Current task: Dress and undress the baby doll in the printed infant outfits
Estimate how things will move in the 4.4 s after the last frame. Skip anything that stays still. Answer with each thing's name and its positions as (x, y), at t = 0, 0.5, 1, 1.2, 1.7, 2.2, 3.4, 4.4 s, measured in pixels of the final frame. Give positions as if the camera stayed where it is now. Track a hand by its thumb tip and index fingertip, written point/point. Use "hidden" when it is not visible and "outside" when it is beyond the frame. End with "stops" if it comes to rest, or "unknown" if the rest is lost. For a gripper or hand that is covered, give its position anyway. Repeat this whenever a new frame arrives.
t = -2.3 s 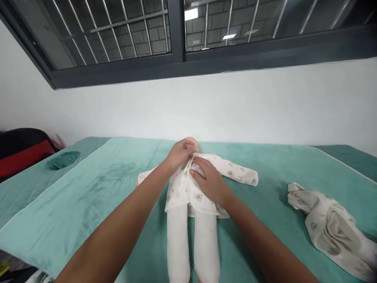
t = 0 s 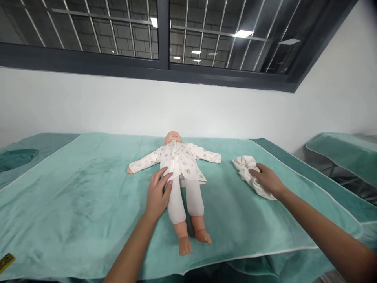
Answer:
printed infant pants: (252, 175) (182, 186) (169, 181) (164, 187) (172, 179) (171, 205) (183, 199) (207, 263)
left hand: (170, 181)/(173, 174) (165, 181)/(164, 169) (127, 159)/(127, 154) (131, 144)/(130, 140) (155, 131)/(132, 114) (178, 161)/(169, 145) (192, 175)/(194, 166) (208, 238)/(208, 233)
right hand: (251, 170)/(249, 170) (194, 177)/(184, 172) (201, 185)/(196, 186) (199, 187)/(191, 180) (204, 176)/(196, 164) (194, 170)/(188, 136) (198, 150)/(190, 144) (218, 240)/(204, 234)

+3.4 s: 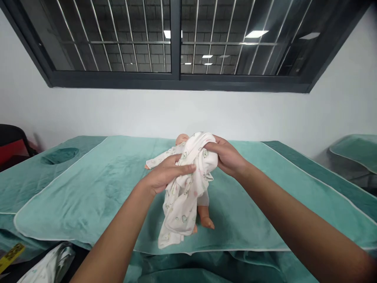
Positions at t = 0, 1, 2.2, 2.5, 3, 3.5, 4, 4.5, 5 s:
printed infant pants: (188, 181) (209, 236) (198, 195) (196, 194) (193, 192) stops
left hand: (196, 164)/(198, 159) (210, 217)/(211, 216) (203, 173)/(202, 171) (199, 169)/(197, 170) (195, 160)/(191, 166) (191, 167)/(192, 168) (190, 173)/(191, 173) (189, 179)/(190, 176) (183, 169)/(189, 167)
right hand: (200, 147)/(195, 143) (218, 222)/(208, 219) (210, 178)/(207, 176) (209, 173)/(207, 172) (210, 177)/(203, 166) (196, 165)/(190, 164) (189, 164)/(184, 164) (190, 165)/(183, 165) (192, 170)/(185, 169)

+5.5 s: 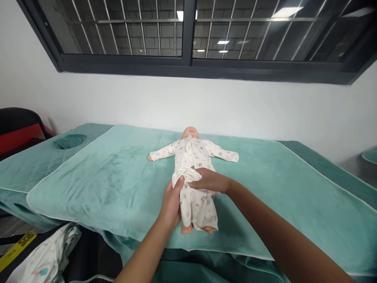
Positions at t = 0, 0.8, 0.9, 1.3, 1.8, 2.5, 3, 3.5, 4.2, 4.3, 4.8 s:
printed infant shirt: (193, 153) (193, 153) (193, 153) (193, 153) (193, 153) (192, 148) (214, 158) (220, 152) stops
printed infant pants: (194, 198) (190, 228) (190, 226) (186, 212) (188, 195) (192, 199) (192, 199) (193, 204) (195, 194) (193, 194) (194, 186)
left hand: (185, 175)/(185, 173) (175, 228)/(174, 220) (176, 223)/(176, 217) (171, 198)/(174, 195) (177, 171)/(178, 170) (191, 165)/(192, 160) (151, 165)/(151, 163) (175, 192)/(180, 187) (179, 170)/(176, 170) (175, 164)/(173, 163) (183, 149)/(185, 149)
right hand: (188, 185)/(183, 181) (186, 213)/(195, 202) (187, 213)/(195, 203) (186, 207)/(187, 201) (188, 182)/(190, 180) (197, 162)/(198, 160) (239, 170)/(240, 168) (207, 195)/(209, 192) (208, 175)/(213, 179) (209, 177)/(217, 182) (207, 150)/(209, 154)

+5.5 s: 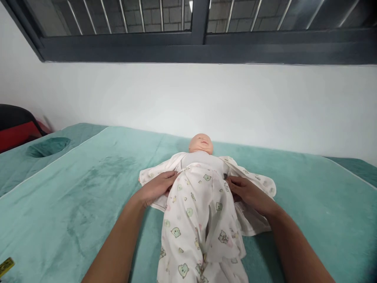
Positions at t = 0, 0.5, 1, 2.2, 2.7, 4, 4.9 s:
printed infant pants: (201, 220) (201, 220) (204, 222) (202, 222) (201, 225) (201, 217) (203, 229)
left hand: (185, 177)/(184, 185) (176, 195)/(184, 187) (182, 181)/(180, 184) (179, 170)/(184, 168) (180, 162)/(183, 166) (182, 155)/(185, 154) (181, 182)/(183, 179)
right hand: (224, 182)/(230, 192) (226, 197)/(224, 195) (226, 193)/(232, 191) (228, 177)/(226, 178) (220, 173)/(226, 178) (215, 155)/(215, 159) (225, 184)/(216, 180)

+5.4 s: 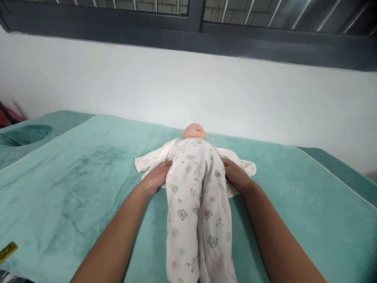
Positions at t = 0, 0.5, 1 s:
left hand: (182, 168)/(184, 168) (187, 171)/(189, 163) (184, 166)/(186, 160)

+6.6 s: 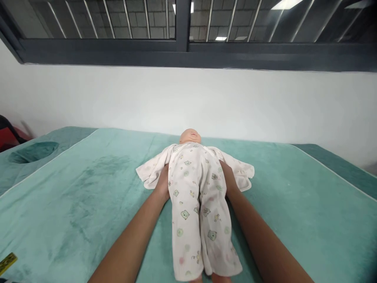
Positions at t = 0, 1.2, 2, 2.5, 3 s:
baby doll: (194, 167) (197, 179) (197, 179) (197, 179) (200, 176)
printed infant pants: (199, 206) (199, 209) (200, 222) (197, 218) (197, 214)
left hand: (179, 165)/(181, 163) outside outside (174, 200)/(176, 186) (182, 189)/(183, 186)
right hand: (214, 168)/(211, 169) outside outside (225, 202)/(218, 195) (220, 216)/(214, 220)

